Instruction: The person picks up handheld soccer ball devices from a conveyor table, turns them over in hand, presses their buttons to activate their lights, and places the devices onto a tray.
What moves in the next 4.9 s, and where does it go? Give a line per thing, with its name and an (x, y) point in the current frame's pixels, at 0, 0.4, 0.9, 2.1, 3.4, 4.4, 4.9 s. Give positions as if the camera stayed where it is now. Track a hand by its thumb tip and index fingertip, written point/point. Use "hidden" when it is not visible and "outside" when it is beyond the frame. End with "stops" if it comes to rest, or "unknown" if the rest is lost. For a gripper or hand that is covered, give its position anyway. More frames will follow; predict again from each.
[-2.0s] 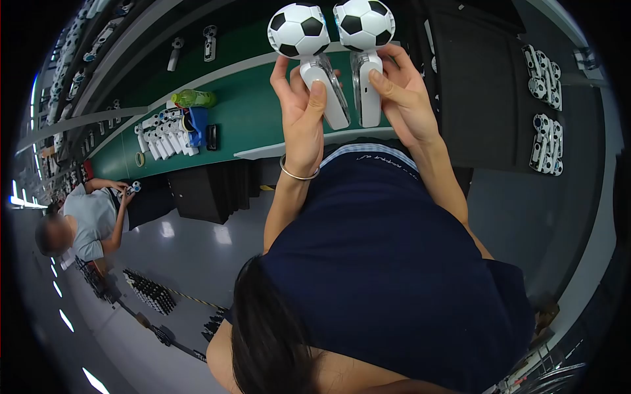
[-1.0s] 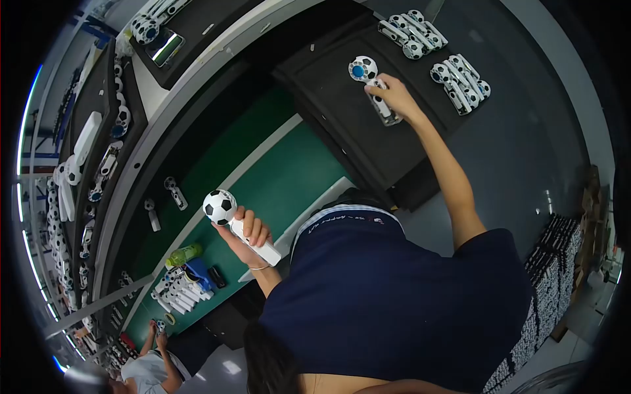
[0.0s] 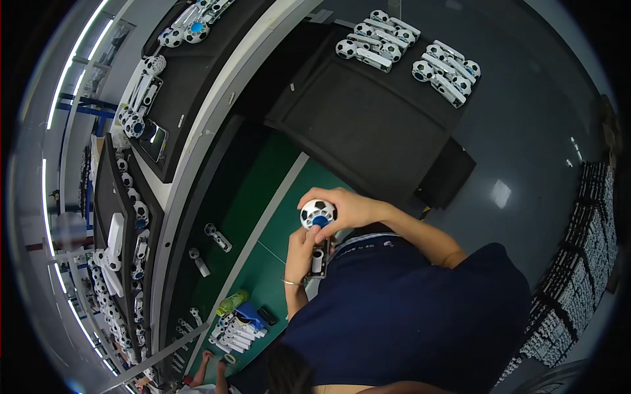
white handheld soccer ball device: (318, 234) (423, 91) (430, 99) stops
white handheld soccer ball device: (199, 262) (199, 262) (199, 262) (199, 262) (223, 282) (211, 284) (217, 273)
white handheld soccer ball device: (218, 237) (218, 237) (218, 237) (227, 215) (218, 274) (212, 269) (217, 264)
left hand: (316, 226)/(327, 236) (335, 243)/(324, 226) (317, 263)/(306, 256) (233, 249)/(226, 247) (213, 314)/(210, 303) (197, 331)/(192, 307) (197, 314)/(195, 295)
right hand: (320, 241)/(303, 211) (426, 108)/(435, 96) (393, 122)/(394, 105) (229, 220)/(233, 208) (213, 263)/(214, 277) (189, 267)/(194, 281) (195, 263)/(195, 266)

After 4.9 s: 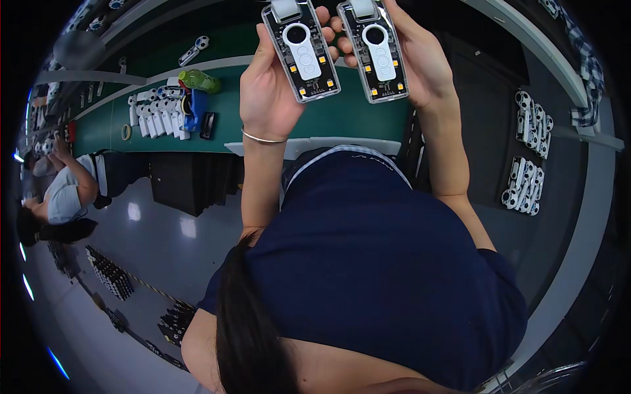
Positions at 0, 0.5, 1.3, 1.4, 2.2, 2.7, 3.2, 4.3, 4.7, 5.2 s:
white handheld soccer ball device: (298, 34) (319, 34) (392, 70) (392, 78) (383, 70) (358, 90) (303, 111) (292, 105) (338, 92) (456, 80)
white handheld soccer ball device: (372, 34) (380, 41) (429, 82) (439, 99) (456, 125) (452, 106) (401, 30) (400, 107) (438, 115) (492, 111)
left hand: (259, 27)/(326, 10) (274, 34)/(327, 20) (350, 67)/(363, 48) (351, 67)/(392, 69) (320, 35)/(372, 43) (282, 58)/(349, 56) (236, 75)/(324, 42) (254, 86)/(317, 96) (282, 57)/(350, 103) (464, 79)/(461, 83)
right hand: (386, 5)/(346, 1) (395, 18)/outside (450, 81)/(417, 54) (451, 85)/(416, 62) (469, 118)/(446, 113) (464, 91)/(427, 74) (394, 44)/(410, 8) (405, 94)/(387, 96) (426, 109)/(422, 107) (487, 117)/(486, 104)

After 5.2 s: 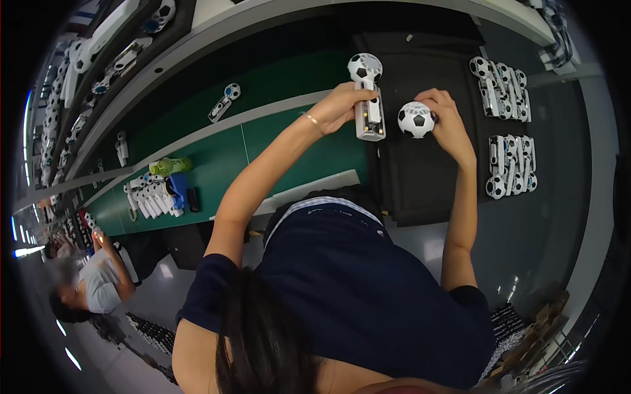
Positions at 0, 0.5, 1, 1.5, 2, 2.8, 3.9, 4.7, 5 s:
white handheld soccer ball device: (368, 97) (393, 80) stops
white handheld soccer ball device: (420, 115) (415, 87) (415, 79) (418, 77) hidden hidden (414, 82) stops
white handheld soccer ball device: (224, 102) (224, 102) (224, 102) (224, 102) (224, 102) (246, 104) (218, 119) (165, 194) (153, 224)
white handheld soccer ball device: hidden hidden (125, 142) (125, 142) (125, 142) (125, 142) (154, 107) (125, 224) (117, 252)
left hand: (376, 92)/(378, 95) (406, 82)/(384, 83) (396, 84)/(381, 102) (261, 156)/(259, 160) (235, 177)/(232, 177) (147, 148)/(147, 150) (185, 103)/(175, 100) (183, 190)/(184, 173) (171, 210)/(174, 182)
right hand: (423, 119)/(418, 105) (425, 99)/(415, 93) (405, 78)/(417, 63) (411, 51)/(424, 47) (264, 90)/(275, 98) (269, 100)/(274, 100) (253, 103)/(248, 112) (199, 181)/(212, 155) (190, 213)/(194, 181)

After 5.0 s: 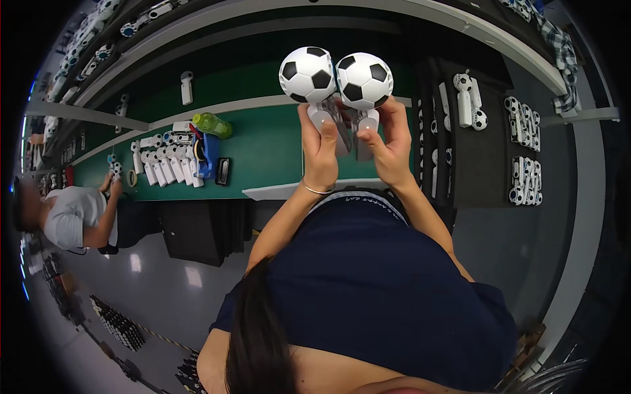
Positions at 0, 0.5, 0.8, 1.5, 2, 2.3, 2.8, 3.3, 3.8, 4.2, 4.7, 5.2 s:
white handheld soccer ball device: (365, 106) (365, 89) (348, 62) (294, 105) (387, 111) (423, 93) (452, 110) (471, 112) (485, 126) (505, 122) (514, 109) (498, 116)
white handheld soccer ball device: (317, 101) (303, 91) (296, 74) (263, 154) (296, 71) (337, 83) (393, 98) (424, 100) (457, 108) (491, 117) (482, 113) (489, 104)
left hand: (331, 119)/(322, 99) (286, 92)/(323, 76) (289, 81)/(322, 69) (257, 144)/(289, 142) (303, 90)/(297, 62) (339, 100)/(342, 70) (370, 75)/(407, 77) (428, 78)/(434, 79) (471, 110)/(465, 107) (500, 124)/(486, 119) (486, 140)/(491, 136) (490, 140)/(499, 131)
right hand: (358, 131)/(370, 101) (387, 87)/(352, 83) (373, 79)/(343, 71) (346, 104)/(319, 124) (387, 144)/(360, 118) (388, 115)/(379, 98) (448, 87)/(421, 87) (466, 89)/(447, 87) (477, 118)/(468, 115) (501, 116)/(502, 121) (507, 113)/(512, 105) (494, 113)/(497, 102)

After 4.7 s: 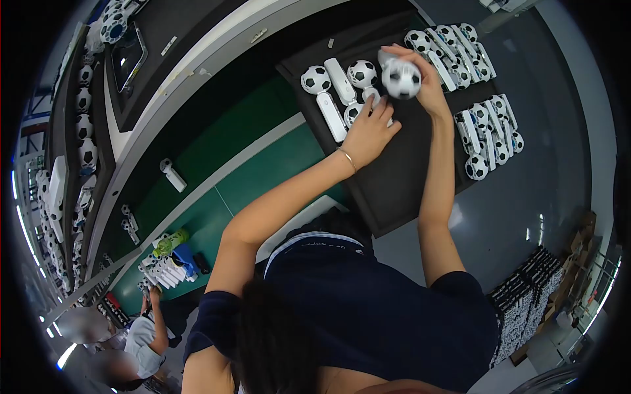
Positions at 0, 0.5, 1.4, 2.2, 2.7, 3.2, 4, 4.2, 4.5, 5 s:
white handheld soccer ball device: (396, 73) (388, 89) (386, 82) stops
white handheld soccer ball device: (173, 174) (173, 174) (173, 174) (213, 160) (249, 149) (263, 153) (290, 162) (295, 156) (288, 152) (270, 154)
white handheld soccer ball device: hidden hidden (116, 248) (140, 222) (155, 208) (157, 245) (200, 269) (202, 269) (196, 261) (179, 258)
left hand: (386, 134)/(392, 123) (373, 152)/(383, 129) (219, 256)/(220, 247) (166, 210)/(165, 212) (159, 195)/(164, 196) (149, 228)/(168, 215) (179, 254)/(200, 236) (182, 250)/(207, 234) (182, 241)/(205, 224) (199, 249)/(186, 219)
right hand: (395, 80)/(395, 62) (381, 86)/(381, 63) (244, 234)/(245, 222) (214, 167)/(214, 153) (195, 160)/(199, 149) (183, 201)/(171, 220) (228, 230)/(199, 239) (234, 218)/(203, 228) (231, 216)/(214, 218) (211, 245)/(219, 216)

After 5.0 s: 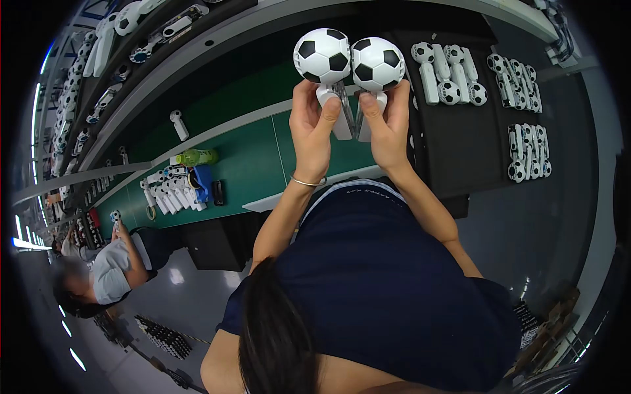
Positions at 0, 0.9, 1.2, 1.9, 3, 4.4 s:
white handheld soccer ball device: (374, 89) (430, 129) (467, 143) (449, 150) (444, 159) (444, 159)
white handheld soccer ball device: (330, 85) (357, 138) (407, 148) (430, 157) (462, 151) (454, 152)
white handheld soccer ball device: (179, 124) (179, 124) (179, 124) (179, 124) (179, 124) (242, 100)
left hand: (337, 98)/(323, 75) (365, 162)/(357, 124) (409, 148)/(410, 140) (428, 155)/(429, 147) (380, 154)/(384, 145) (246, 100)/(246, 101)
right hand: (364, 95)/(374, 81) (413, 153)/(404, 121) (473, 148)/(464, 134) (458, 169)/(451, 170) (457, 162)/(464, 154) (336, 140)/(347, 124)

